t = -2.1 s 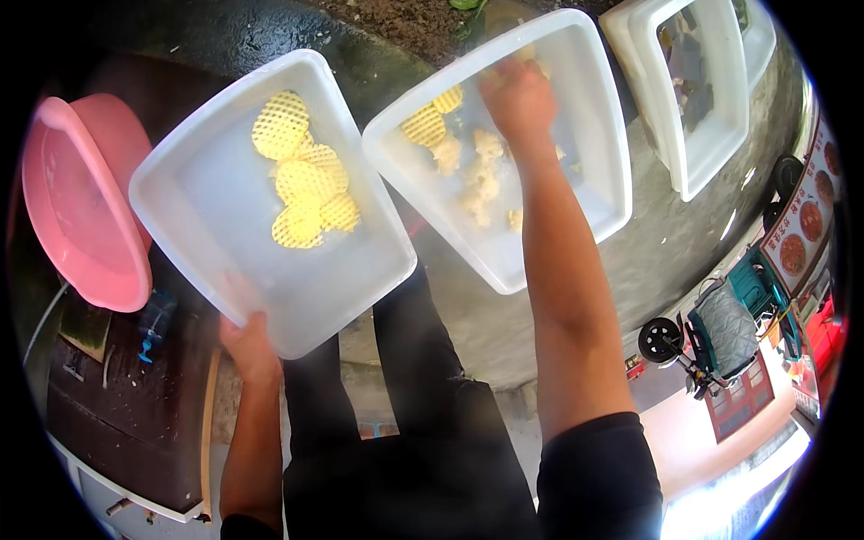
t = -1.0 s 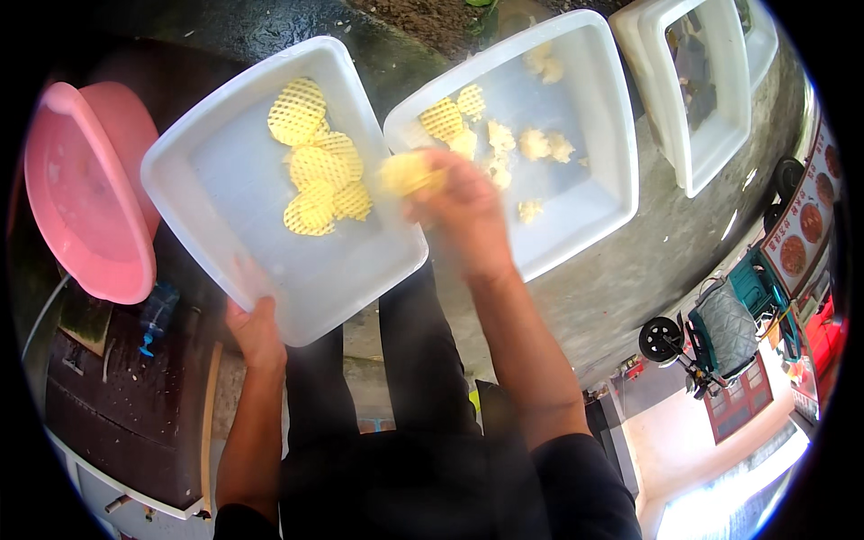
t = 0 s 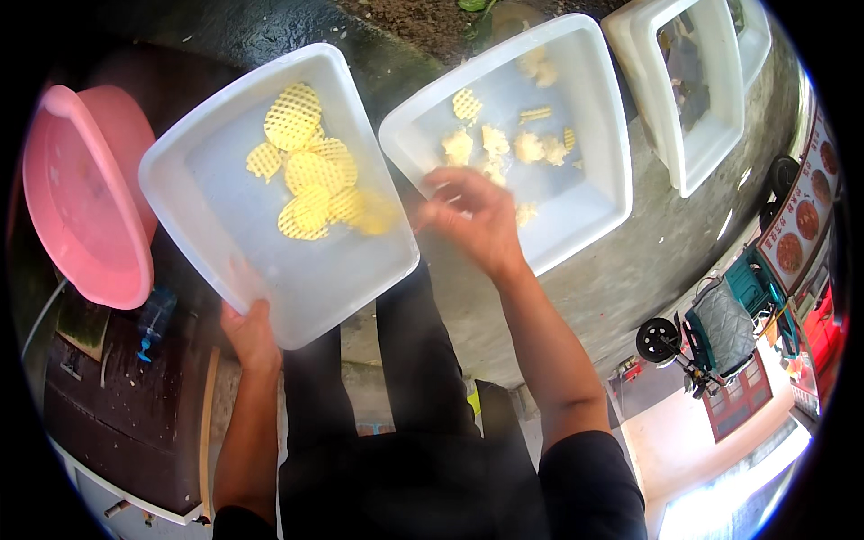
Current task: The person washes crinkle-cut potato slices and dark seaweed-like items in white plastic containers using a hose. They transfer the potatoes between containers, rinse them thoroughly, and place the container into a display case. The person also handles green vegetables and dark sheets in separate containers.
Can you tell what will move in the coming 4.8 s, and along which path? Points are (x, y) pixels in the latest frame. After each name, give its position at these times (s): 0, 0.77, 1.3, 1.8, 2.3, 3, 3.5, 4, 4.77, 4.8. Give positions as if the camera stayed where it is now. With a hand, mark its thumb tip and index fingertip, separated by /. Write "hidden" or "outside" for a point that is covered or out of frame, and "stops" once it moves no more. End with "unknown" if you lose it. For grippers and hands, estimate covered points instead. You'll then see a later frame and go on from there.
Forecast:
pile of crinkle-cut potato slices: (311, 163) (307, 168) (307, 168) (308, 169) (308, 171) (305, 172) (306, 172) (305, 175) (292, 162) (294, 162)
small crinkle-cut potato slice: (467, 104) (467, 104) (467, 104) (514, 104) hidden hidden hidden hidden hidden hidden
pale white fungus piece: (537, 65) (505, 96) (430, 175) (268, 161) (271, 155) (269, 156) (271, 155) hidden hidden hidden
left hand: (263, 302)/(237, 263) (268, 308)/(242, 273) (264, 306)/(239, 269) (264, 307)/(236, 271) (261, 309)/(238, 274) (259, 310)/(234, 273) (260, 310)/(235, 273) (262, 311)/(241, 278) (244, 305)/(221, 268) (246, 303)/(222, 265)
right hand: (426, 210)/(435, 186) (510, 107)/(509, 88) (461, 186)/(459, 157) (505, 108)/(514, 93) (521, 185)/(527, 172) (536, 170)/(542, 167) (498, 150)/(505, 125) (487, 149)/(498, 146) (468, 143)/(485, 131) (464, 141)/(480, 130)

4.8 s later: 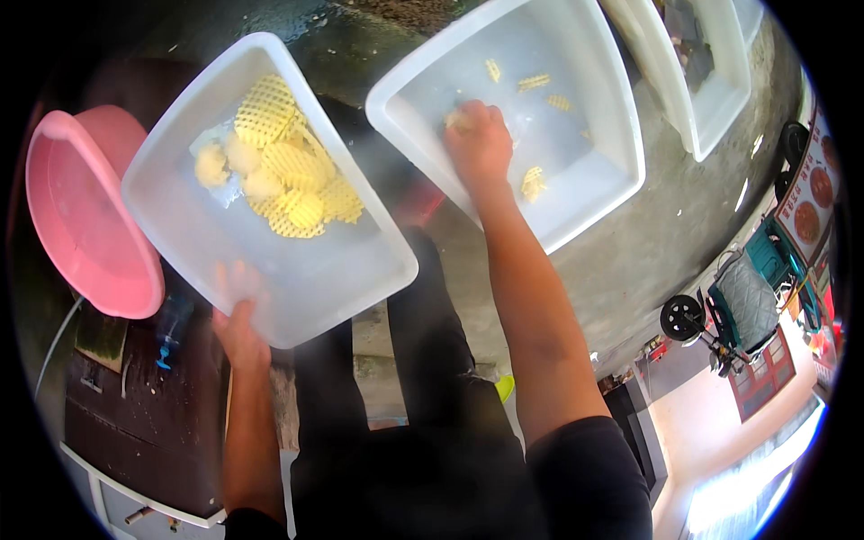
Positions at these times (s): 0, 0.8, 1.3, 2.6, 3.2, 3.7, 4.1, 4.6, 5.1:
translucent white plastic tub: (269, 194) (280, 201) (282, 206) (282, 206) (283, 207) (281, 207) stops
pile of crinkle-cut potato slices: (286, 163) (299, 172) (302, 175) (301, 178) stops
left hand: (250, 304)/(225, 269) (257, 304)/(232, 272) (261, 310)/(237, 275) (260, 314)/(234, 278) (259, 315)/(234, 279) (259, 314)/(234, 280) (257, 312)/(231, 277) (258, 314)/(235, 280) (258, 327)/(235, 289)
right hand: (454, 125)/(470, 113) (408, 226)/(420, 200) (513, 174)/(514, 173) (538, 174)/(548, 159) (521, 162)/(528, 147) (474, 232)/(479, 220) (491, 167)/(501, 160) (499, 146)/(505, 132) (601, 166)/(606, 158)

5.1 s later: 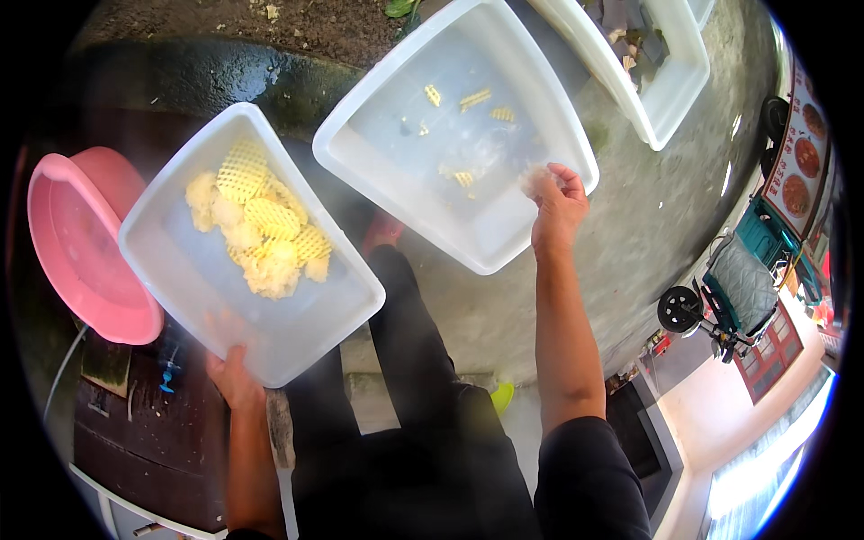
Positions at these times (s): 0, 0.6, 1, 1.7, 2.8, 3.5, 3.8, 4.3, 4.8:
translucent white plastic tub: (250, 246) (252, 260) (215, 305) (146, 354) (387, 444) (651, 360) (660, 368) (652, 379) (644, 391)
translucent white plastic tub: (459, 135) (458, 115) (540, 45) hidden (655, 346) (586, 423) (564, 437) (559, 434) (576, 446)
pile of crinkle-cut potato slices: (263, 217) (260, 225) (213, 264) (126, 321) (439, 413) (653, 357) (658, 368) (648, 379) (641, 392)
left hand: (241, 348)/(220, 316) (256, 369)/(231, 338) (253, 410)/(221, 378) (210, 449)/(180, 414) (321, 508)/(302, 475) (626, 395)/(628, 378) (654, 384)/(653, 372) (653, 385)/(651, 379) (647, 394)/(644, 391)
right hand: (540, 170)/(547, 162) (524, 205)/(535, 185) (628, 188)/(644, 151) (782, 82)/(777, 54) (611, 427)/(621, 410) (564, 455)/(564, 455) (555, 462)/(551, 464) (563, 449)/(558, 451) (579, 455)/(577, 457)

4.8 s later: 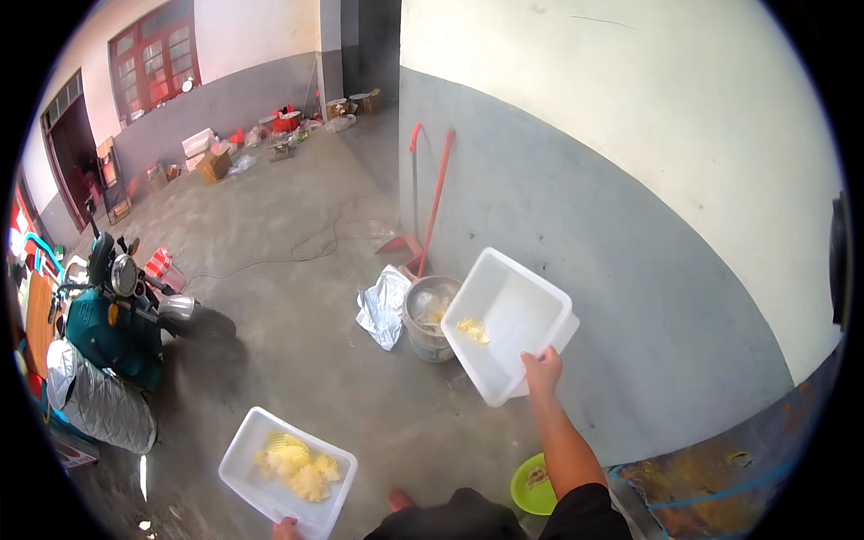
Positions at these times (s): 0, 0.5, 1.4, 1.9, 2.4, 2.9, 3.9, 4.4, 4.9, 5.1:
translucent white plastic tub: (288, 472) (313, 411) (332, 510) outside hidden hidden hidden hidden hidden hidden
translucent white plastic tub: (508, 325) (481, 237) (472, 262) (361, 463) outside hidden hidden hidden hidden hidden
pile of crinkle-cut potato slices: (296, 467) (322, 409) (331, 496) outside hidden hidden hidden hidden hidden hidden
left hand: (291, 520)/(297, 515) (314, 467)/(319, 465) outside outside outside unknown
right hand: (524, 354)/(535, 362) (494, 271)/(496, 273) (504, 274)/(507, 274) (383, 415)/(386, 406) (259, 522)/(253, 516) unknown

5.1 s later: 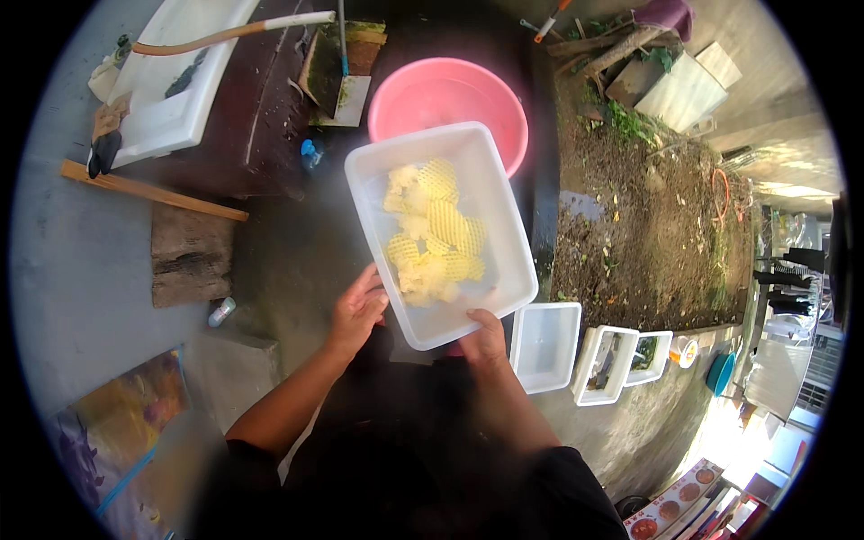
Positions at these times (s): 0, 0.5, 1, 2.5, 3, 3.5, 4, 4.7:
translucent white plastic tub: (440, 232) (444, 125) (405, 72) (458, 85) (476, 76) (457, 76) (454, 88) (453, 97)
pile of crinkle-cut potato slices: (432, 229) (432, 133) (394, 77) (438, 83) (463, 80) (453, 73) (446, 76) (452, 85)
metal tap handle: (123, 45) (123, 45) (123, 54) (111, 67) stops
left hand: (389, 296)/(378, 265) (189, 137)/(199, 140) (126, 48)/(128, 46) (124, 44)/(114, 58) (129, 43)/(121, 55) stops
right hand: (470, 314)/(476, 284) (464, 189)/(465, 171) (408, 124)/(422, 113) (452, 133)/(467, 126) (466, 127)/(482, 121) (445, 125)/(464, 122) (439, 140)/(459, 128) (440, 147)/(456, 141)

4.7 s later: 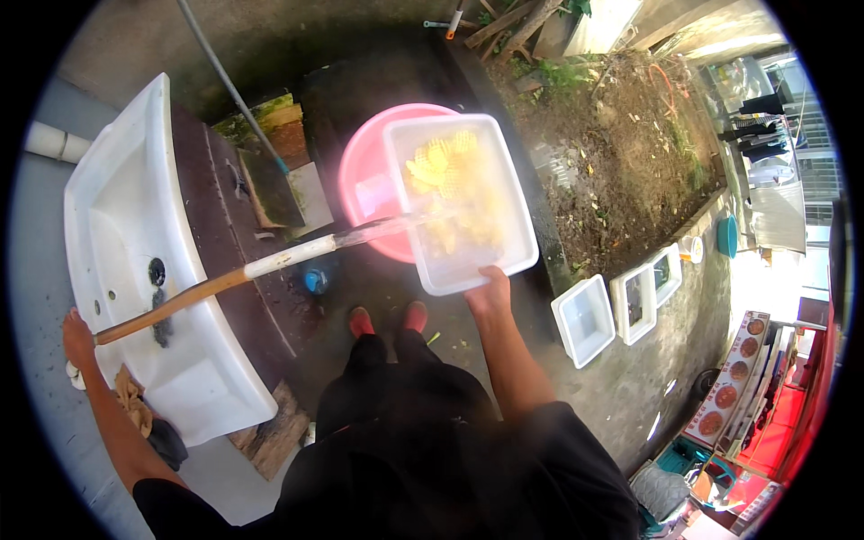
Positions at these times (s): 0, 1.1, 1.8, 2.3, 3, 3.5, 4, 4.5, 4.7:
translucent white plastic tub: (460, 202) (468, 212) (461, 215) (461, 231) (493, 244) (482, 229) stops
pile of crinkle-cut potato slices: (454, 189) (459, 201) (453, 202) (454, 221) (491, 233) (473, 211) (460, 212) stops
left hand: (73, 309)/(72, 316) (71, 311)/(71, 319) (77, 322)/(71, 304) (215, 307)/(213, 268) (477, 224)/(465, 190) (481, 207)/(468, 172) (468, 206)/(452, 175) (472, 194)/(461, 171) (474, 196)/(463, 175)
right hand: (482, 270)/(482, 243) (489, 280)/(488, 251) (480, 287)/(480, 257) (492, 300)/(488, 272) (551, 289)/(541, 269) (542, 271)/(533, 255) (536, 261)/(527, 245) (540, 261)/(529, 246) (543, 259)/(533, 244)

